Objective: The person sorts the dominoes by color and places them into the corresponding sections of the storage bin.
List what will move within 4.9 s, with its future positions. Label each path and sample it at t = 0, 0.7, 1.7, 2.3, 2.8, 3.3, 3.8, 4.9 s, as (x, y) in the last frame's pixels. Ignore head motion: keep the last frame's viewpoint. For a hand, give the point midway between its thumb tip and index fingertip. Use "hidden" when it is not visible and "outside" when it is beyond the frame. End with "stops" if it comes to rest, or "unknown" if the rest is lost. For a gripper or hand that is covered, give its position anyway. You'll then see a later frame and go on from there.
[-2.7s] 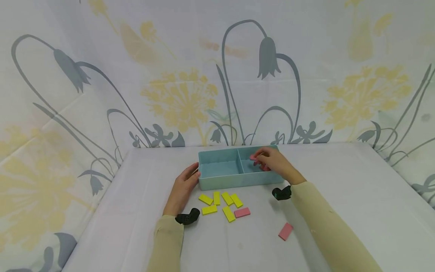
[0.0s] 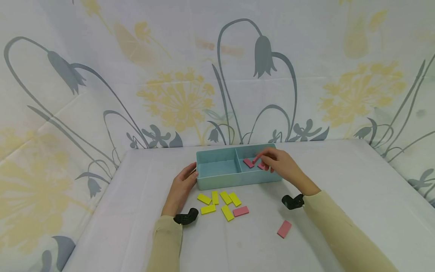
pink domino: (284, 229) (284, 229) (284, 229) (284, 229) (284, 229) (285, 230) (287, 229) (285, 216)
right hand: (260, 158) (275, 180) (287, 205) (287, 213) (286, 224) (286, 229) (287, 227) (289, 216)

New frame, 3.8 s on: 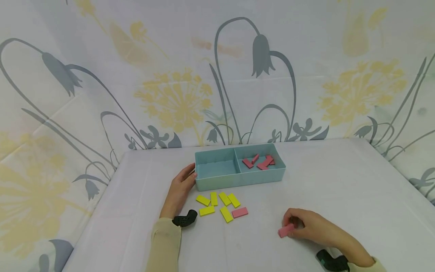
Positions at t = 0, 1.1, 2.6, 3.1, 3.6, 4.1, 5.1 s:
pink domino: (286, 230) (284, 217) (280, 187) (269, 174) (263, 160) (258, 155) (255, 156)
right hand: (287, 228) (288, 217) (283, 190) (273, 177) (266, 163) (261, 157) (258, 156)

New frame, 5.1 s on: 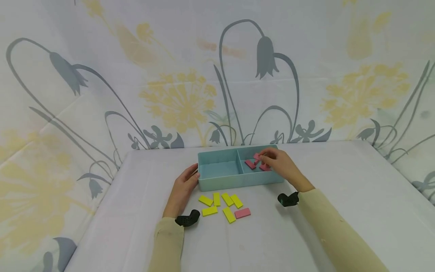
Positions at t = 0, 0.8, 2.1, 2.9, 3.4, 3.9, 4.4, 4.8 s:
pink domino: (258, 157) (257, 165) (256, 170) stops
right hand: (260, 157) (257, 165) (257, 166) (261, 159) (266, 160) (269, 173) (262, 186) (254, 200)

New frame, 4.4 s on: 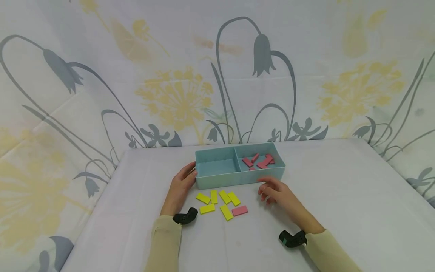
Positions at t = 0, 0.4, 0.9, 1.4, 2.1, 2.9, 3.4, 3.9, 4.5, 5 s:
pink domino: (239, 211) (239, 211) (239, 211) (239, 211) (239, 214) (241, 213) (241, 205) (245, 199) (246, 197) (248, 187)
right hand: (260, 184) (251, 197) (248, 203) (245, 209) (246, 214) (246, 211) (247, 206) (249, 201) (251, 198) (253, 187)

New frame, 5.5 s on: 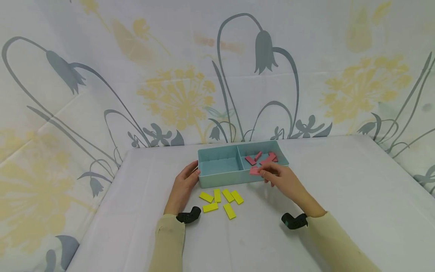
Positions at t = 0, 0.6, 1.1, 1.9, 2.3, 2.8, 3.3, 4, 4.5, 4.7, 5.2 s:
pink domino: (256, 172) (255, 160) (254, 155) (251, 155) (249, 156) (248, 158) (247, 163) (249, 166) stops
right hand: (261, 172) (262, 161) (259, 155) (253, 154) (251, 154) (250, 157) (249, 157) (267, 145) (289, 148) (296, 152) (291, 158)

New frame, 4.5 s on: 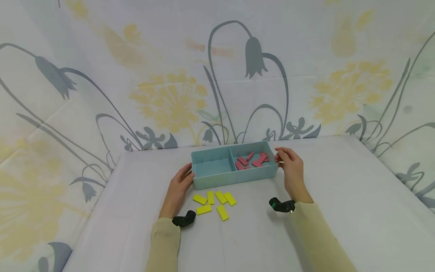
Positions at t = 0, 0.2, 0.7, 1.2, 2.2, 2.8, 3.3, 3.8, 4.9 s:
yellow domino: (200, 199) (200, 199) (200, 199) (200, 199) (200, 199) (200, 199) (197, 199) (194, 198) (178, 175)
left hand: (195, 169) (194, 168) (196, 169) (192, 176) (196, 189) (199, 190) (196, 191) (196, 191) (177, 173)
right hand: (279, 149) (286, 154) (282, 159) stops

